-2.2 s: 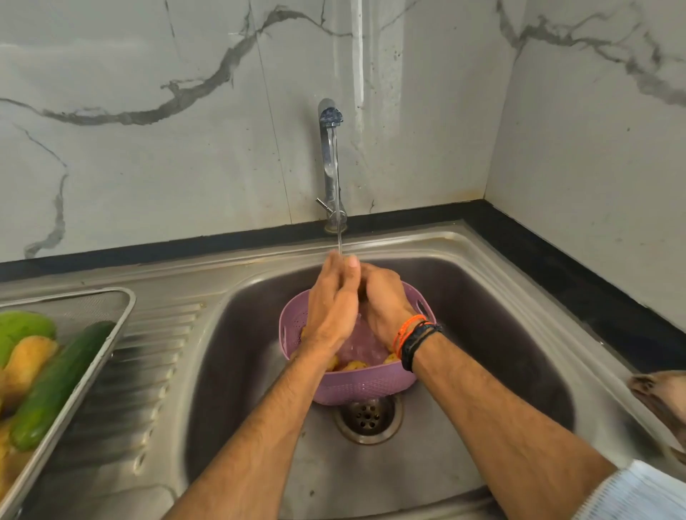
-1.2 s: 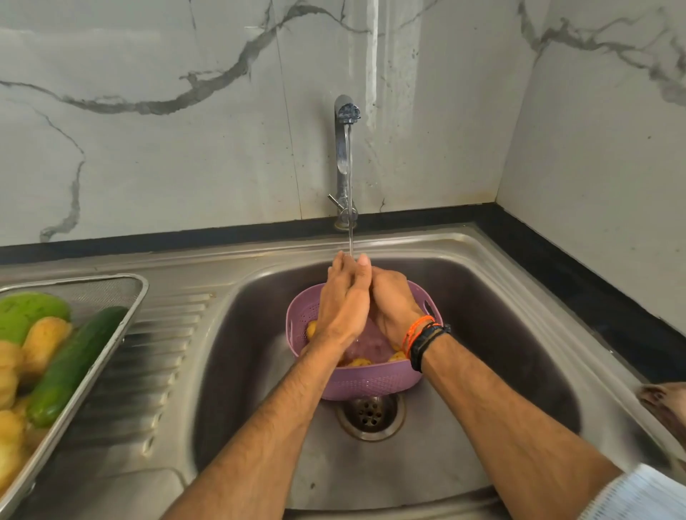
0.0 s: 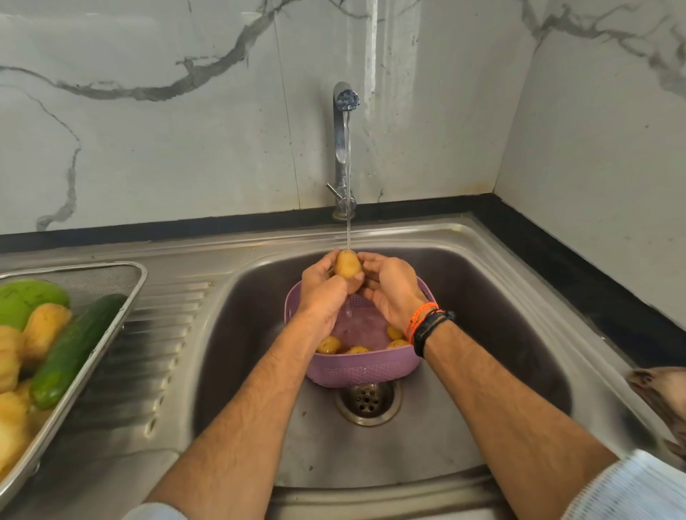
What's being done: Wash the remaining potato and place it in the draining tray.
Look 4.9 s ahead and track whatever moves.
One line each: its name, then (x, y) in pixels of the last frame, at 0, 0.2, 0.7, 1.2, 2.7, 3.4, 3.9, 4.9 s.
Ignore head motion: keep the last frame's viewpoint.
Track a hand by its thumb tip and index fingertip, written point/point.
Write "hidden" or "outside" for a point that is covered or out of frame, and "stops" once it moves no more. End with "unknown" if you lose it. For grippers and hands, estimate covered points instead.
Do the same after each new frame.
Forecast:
small round yellow potato: (347, 265) (343, 267) (289, 332) (286, 322) (117, 280) stops
oval yellow potato: (357, 351) (357, 351) hidden hidden hidden hidden hidden (347, 282)
left hand: (361, 285)/(344, 256) (357, 287)/(335, 257) (298, 349)/(298, 325) (296, 347)/(281, 300) (95, 308)/(86, 264) (318, 328)/(306, 299) (339, 330)/(332, 309) (341, 293)/(341, 279)
right hand: (370, 269)/(353, 259) (361, 275)/(345, 261) (317, 349)/(318, 347) (316, 368)/(318, 348) (151, 325)/(155, 295) (359, 318)/(351, 298) (356, 347)/(356, 338) (350, 282)/(351, 279)

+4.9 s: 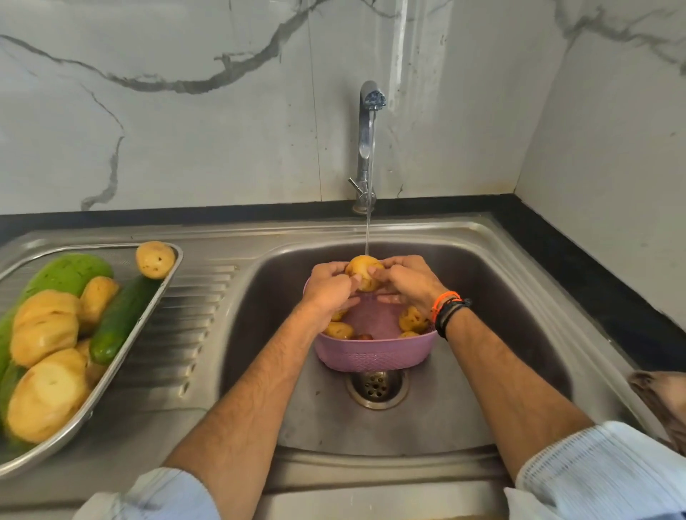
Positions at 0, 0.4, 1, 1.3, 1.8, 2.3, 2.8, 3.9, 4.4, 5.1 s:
oval yellow potato: (364, 272) (369, 261) (358, 254) (356, 254) (357, 253) (362, 251) (367, 255) (363, 260) (363, 257) (359, 256)
left hand: (358, 282)/(359, 269) (364, 264)/(368, 261) (364, 263)/(369, 251) (367, 269)/(360, 247) (367, 266)/(364, 246) (371, 263)/(362, 245) (363, 270)/(364, 241) (366, 282)/(369, 247) (359, 272)/(369, 252) (365, 265)/(360, 250)
right hand: (367, 273)/(368, 270) (371, 255)/(371, 249) (370, 255)/(364, 245) (369, 254)/(356, 257) (359, 250)/(359, 249) (356, 249)/(356, 252) (357, 258)/(359, 242) (357, 258)/(365, 240) (361, 259)/(368, 233) (361, 255)/(367, 239)

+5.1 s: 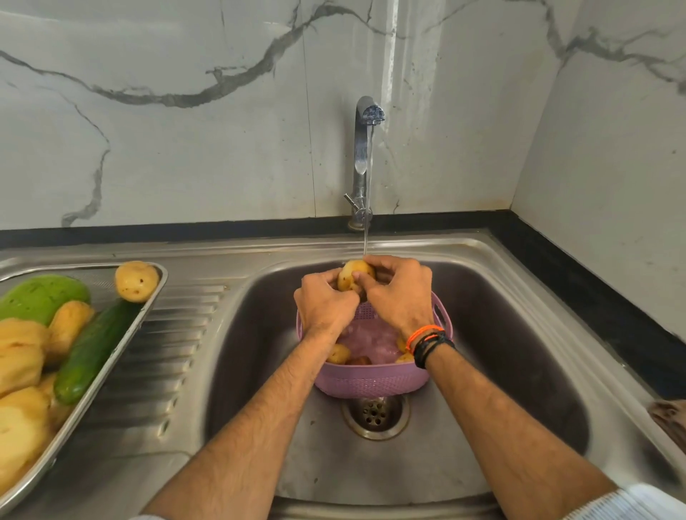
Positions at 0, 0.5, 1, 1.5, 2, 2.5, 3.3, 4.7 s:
left hand: (362, 285)/(357, 270) (360, 285)/(360, 263) (355, 279)/(357, 264) (364, 283)/(364, 263) (354, 278)/(353, 265) (346, 270)/(351, 266) (350, 272)/(352, 264) (356, 276)/(356, 267)
right hand: (357, 274)/(364, 257) (367, 266)/(362, 249) (374, 269)/(364, 251) (373, 273)/(362, 254) (371, 276)/(357, 260) (375, 273)/(359, 260) (374, 276)/(358, 257) (364, 282)/(368, 255)

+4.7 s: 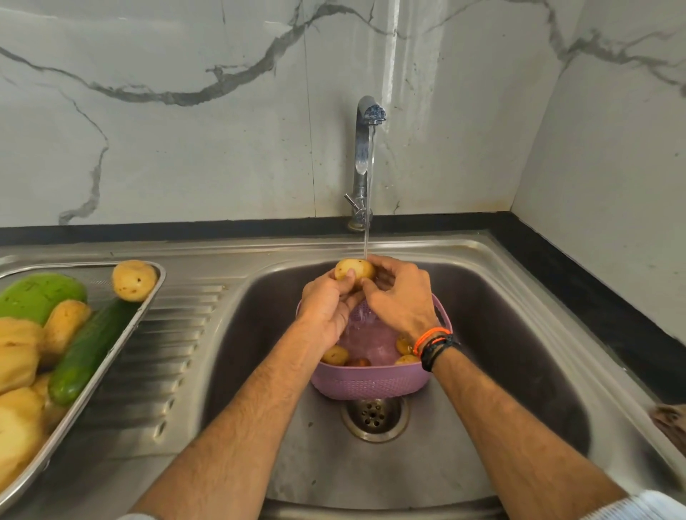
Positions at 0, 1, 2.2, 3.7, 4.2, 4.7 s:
right hand: (364, 283)/(368, 256) (355, 298)/(364, 260) (348, 287)/(361, 256) (354, 294)/(365, 253) (350, 294)/(360, 257) (348, 291)/(361, 256)

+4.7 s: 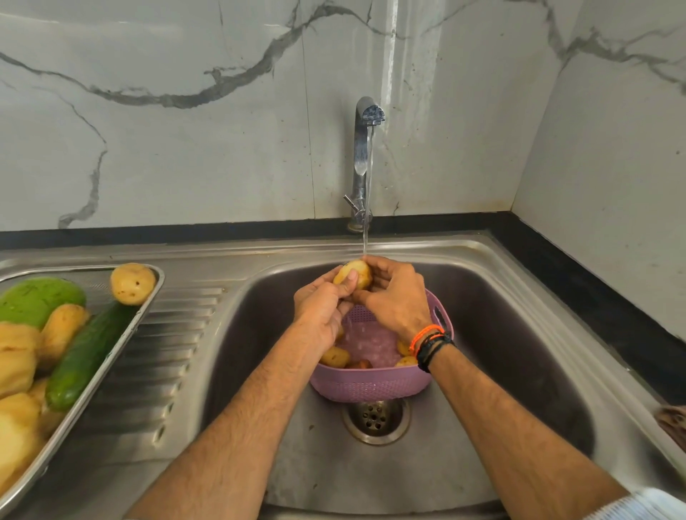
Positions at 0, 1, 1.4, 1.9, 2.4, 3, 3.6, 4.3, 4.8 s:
left hand: (357, 278)/(350, 269) (360, 280)/(353, 269) (360, 279)/(355, 271) (364, 277)/(359, 273) (358, 273)/(361, 267) (356, 272)/(363, 266) (360, 283)/(368, 272) (359, 282)/(354, 264) (368, 281)/(357, 260)
right hand: (348, 293)/(361, 258) (346, 304)/(362, 255) (350, 296)/(361, 257) (360, 298)/(368, 255) (353, 294)/(357, 253) (362, 289)/(356, 275) (357, 301)/(348, 269) (362, 294)/(357, 284) (362, 293)/(350, 269)

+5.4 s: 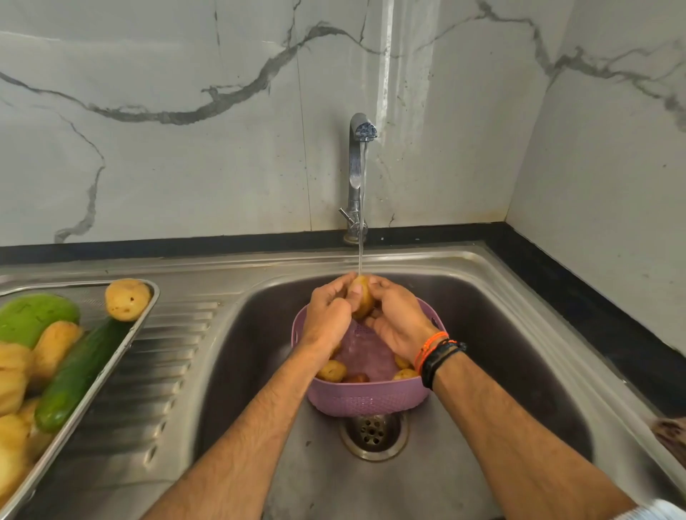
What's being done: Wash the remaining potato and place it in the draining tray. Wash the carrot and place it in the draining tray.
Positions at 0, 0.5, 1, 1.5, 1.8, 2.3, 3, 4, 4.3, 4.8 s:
oval yellow potato: (361, 296) (357, 300) (352, 305) (347, 309) (307, 335) (291, 312) (163, 303) (59, 319) stops
left hand: (358, 288)/(358, 271) (375, 287)/(363, 269) (376, 292)/(370, 269) (345, 334)/(356, 288) (315, 356)/(315, 320) (309, 342)/(294, 291) (178, 338)/(164, 281) (184, 310)/(162, 262) (299, 347)/(278, 310) (347, 354)/(337, 328)
right hand: (369, 285)/(352, 283) (364, 286)/(350, 281) (367, 284)/(353, 279) (347, 286)/(335, 295) (331, 350)/(336, 360) (318, 399)/(329, 372) (208, 356)/(223, 325) (213, 343)/(222, 318) (317, 333)/(321, 312) (385, 355)/(384, 340)

